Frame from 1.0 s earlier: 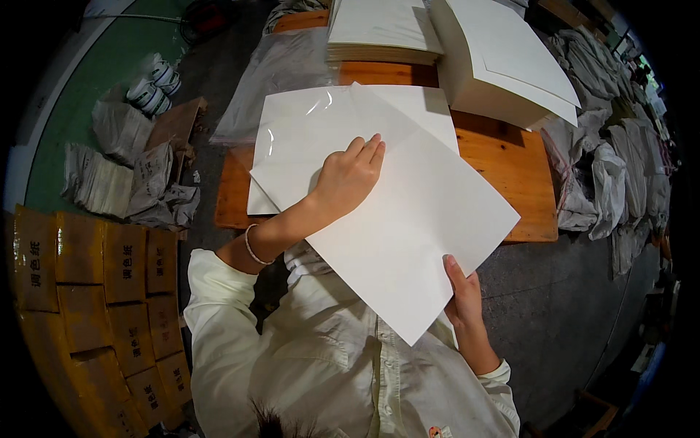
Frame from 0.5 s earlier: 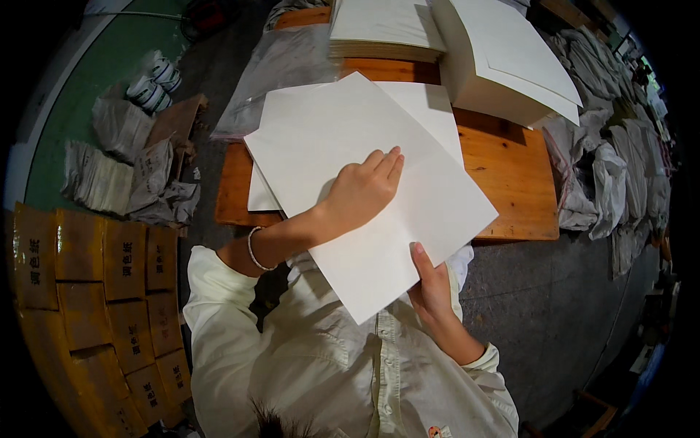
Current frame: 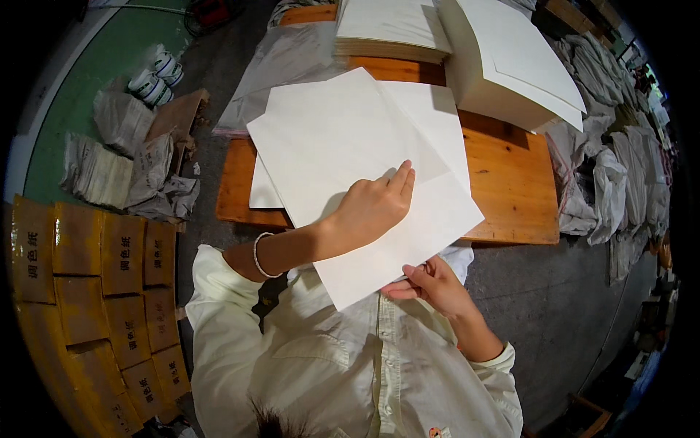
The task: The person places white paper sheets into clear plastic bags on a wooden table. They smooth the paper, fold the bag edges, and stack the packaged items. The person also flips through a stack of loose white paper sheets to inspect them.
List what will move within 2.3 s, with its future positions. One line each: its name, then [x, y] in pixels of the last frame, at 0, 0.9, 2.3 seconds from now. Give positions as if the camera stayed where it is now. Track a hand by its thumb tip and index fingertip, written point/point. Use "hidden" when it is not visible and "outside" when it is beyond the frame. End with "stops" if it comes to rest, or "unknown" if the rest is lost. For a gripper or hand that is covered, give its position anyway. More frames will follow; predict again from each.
white paper sheet pad: [359, 177] [338, 152] [308, 143]
clear plastic bag: [343, 150] [336, 145] [308, 142]
left hand: [386, 195]/[403, 169] [379, 213]/[396, 173] [287, 256]/[301, 258]
right hand: [406, 265]/[397, 253] [371, 217]/[368, 220] [360, 189]/[344, 200]

